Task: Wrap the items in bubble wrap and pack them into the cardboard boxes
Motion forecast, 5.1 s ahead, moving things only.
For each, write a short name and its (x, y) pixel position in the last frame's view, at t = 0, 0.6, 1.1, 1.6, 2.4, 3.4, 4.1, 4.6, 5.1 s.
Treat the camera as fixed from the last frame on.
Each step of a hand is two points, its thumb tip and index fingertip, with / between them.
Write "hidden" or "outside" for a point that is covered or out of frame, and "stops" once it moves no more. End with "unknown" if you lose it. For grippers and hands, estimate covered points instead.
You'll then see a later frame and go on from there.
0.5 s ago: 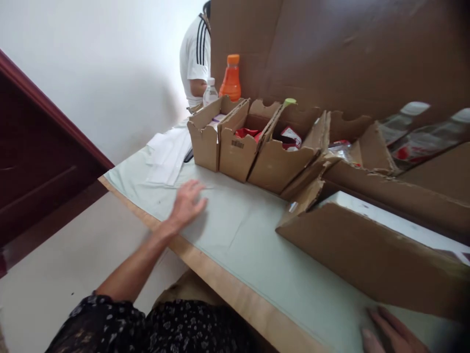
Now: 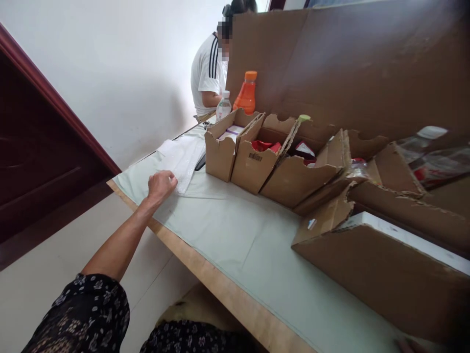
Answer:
cardboard box with white carton: (393, 263) (393, 263) (393, 263) (393, 263) (393, 263) (393, 263) (393, 263) (393, 263) (413, 275)
bubble wrap strip: (182, 165) (251, 223) (275, 270) (278, 258) (271, 266) (269, 275) (279, 304) outside (378, 220)
left hand: (173, 179)/(176, 180) (277, 292)/(276, 295) (250, 326)/(268, 306) (257, 261)/(268, 236) (250, 272)/(255, 264) (258, 277)/(264, 267) (275, 296)/(257, 250) (319, 255)/(301, 213) (312, 280)/(314, 235)

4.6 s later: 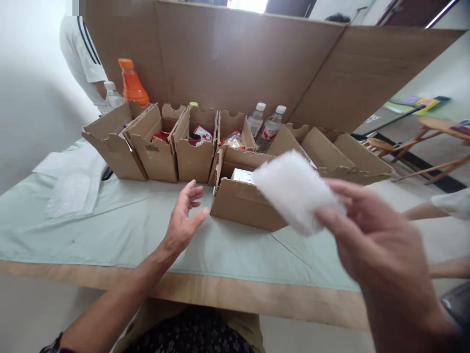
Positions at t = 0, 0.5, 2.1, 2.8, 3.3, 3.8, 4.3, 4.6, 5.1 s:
cardboard box with white carton: (246, 194) (256, 194) (286, 214) (286, 256) (280, 223) (278, 203) (294, 184) (289, 170) (276, 153)
bubble wrap strip: (295, 191) (229, 169) (228, 185) (190, 216) (235, 215) (248, 208) hidden hidden hidden
left hand: (207, 209)/(196, 182) (222, 228)/(216, 195) (238, 234)/(219, 194) (217, 269)/(193, 213) unknown
right hand: (314, 204)/(314, 180) (239, 167)/(243, 169) (300, 232)/(306, 208) (307, 264)/(317, 226) (307, 235)/(322, 215) (288, 205)/(286, 184) (311, 201)/(286, 193) (314, 204)/(292, 198) (271, 198)/(268, 185)

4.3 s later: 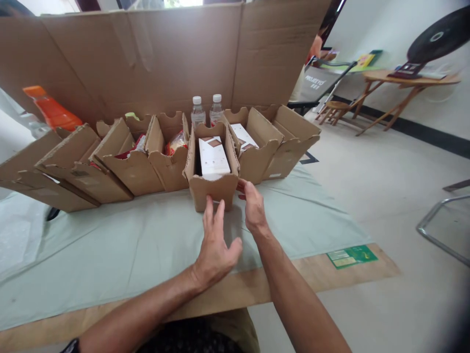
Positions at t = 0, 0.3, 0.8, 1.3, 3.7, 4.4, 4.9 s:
cardboard box with white carton: (213, 169) (215, 155) (205, 135) stops
cardboard box with red snack bag: (170, 154) (170, 154) (170, 154) (162, 160) (193, 181) stops
bubble wrap strip: (18, 235) (18, 235) (18, 235) (18, 235) (82, 245) (149, 263) (151, 253)
left hand: (234, 239)/(224, 200) (232, 209)/(224, 177) (175, 239)/(177, 221) (151, 229)/(149, 213) (106, 255)/(113, 259) (139, 337)/(141, 296) (136, 278)/(137, 255)
right hand: (247, 179)/(234, 177) (253, 180)/(240, 180) (209, 187)/(207, 175) (176, 174)/(173, 176) (225, 234)/(222, 220) (163, 290)/(154, 296) (160, 296)/(147, 290)

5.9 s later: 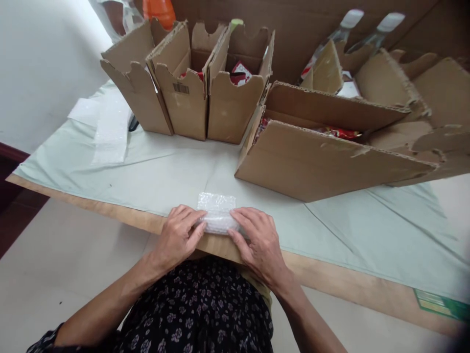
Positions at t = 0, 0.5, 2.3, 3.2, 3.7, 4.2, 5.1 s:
cardboard box with red snack bag: (323, 147) (323, 147) (336, 138) (295, 121) (288, 190) (309, 168) (305, 112)
bubble wrap strip: (217, 214) (214, 218) hidden hidden (291, 214) hidden hidden
left hand: (204, 220)/(209, 214) (211, 223)/(201, 197) (273, 170)/(300, 131) (228, 184)/(208, 143) (234, 174)/(221, 135) unknown

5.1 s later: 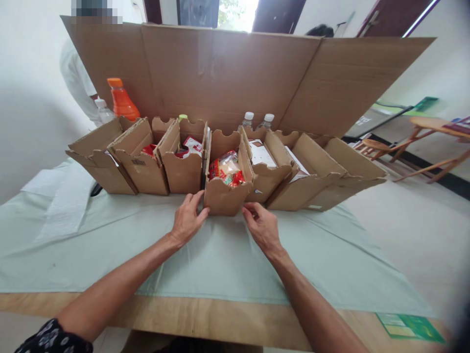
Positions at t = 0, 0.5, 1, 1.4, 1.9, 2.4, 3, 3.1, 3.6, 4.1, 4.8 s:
cardboard box with red snack bag: (227, 174) (226, 161) (220, 153) stops
cardboard box with dark red pouch: (184, 159) (184, 159) (184, 159) (184, 159) (184, 159) (176, 157) (172, 211) (195, 227) (216, 230) (237, 200) (237, 200)
bubble wrap strip: (68, 204) (68, 204) (68, 204) (68, 204) (68, 204) (68, 204) (68, 204) (68, 204) (68, 204) (68, 204) (62, 196)
left hand: (206, 211)/(205, 194) (207, 204)/(203, 187) (207, 204)/(201, 188) (207, 205)/(202, 187) (208, 211)/(203, 187) (179, 277)/(191, 259) (138, 242)/(122, 223) (140, 251)/(123, 227) (175, 235)/(173, 211) (161, 242)/(157, 219) (75, 229)/(79, 229)
right hand: (243, 211)/(239, 209) (231, 224)/(229, 204) (270, 209)/(265, 209) (289, 210)/(297, 203) (307, 208)/(308, 204) (188, 168)/(193, 146) (216, 238)/(216, 239) (258, 249)/(259, 237) (235, 283)/(248, 242) (258, 239)/(270, 220) (261, 244)/(263, 232)

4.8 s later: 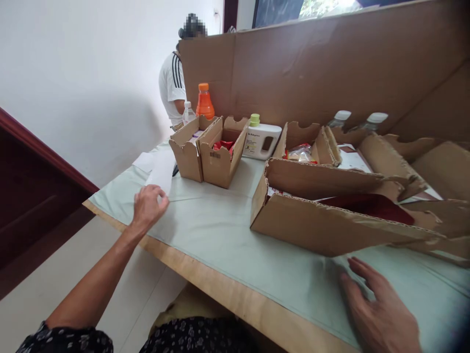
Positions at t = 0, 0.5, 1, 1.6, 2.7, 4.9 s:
cardboard box with dark red pouch: (345, 214) (345, 214) (345, 214) (345, 214) (345, 214) (315, 201)
bubble wrap strip: (161, 175) (235, 250) (238, 261) (234, 243) (229, 242) (295, 223)
left hand: (166, 200)/(167, 201) (255, 347)/(257, 351) (223, 291)/(234, 283) (224, 255)/(228, 239) (218, 254)/(222, 243) (274, 217)/(282, 214)
right hand: (343, 275)/(344, 262) (282, 317)/(256, 290) (268, 312)/(259, 301) (252, 293)/(241, 281) (240, 272)/(232, 259) (312, 223)/(322, 231)

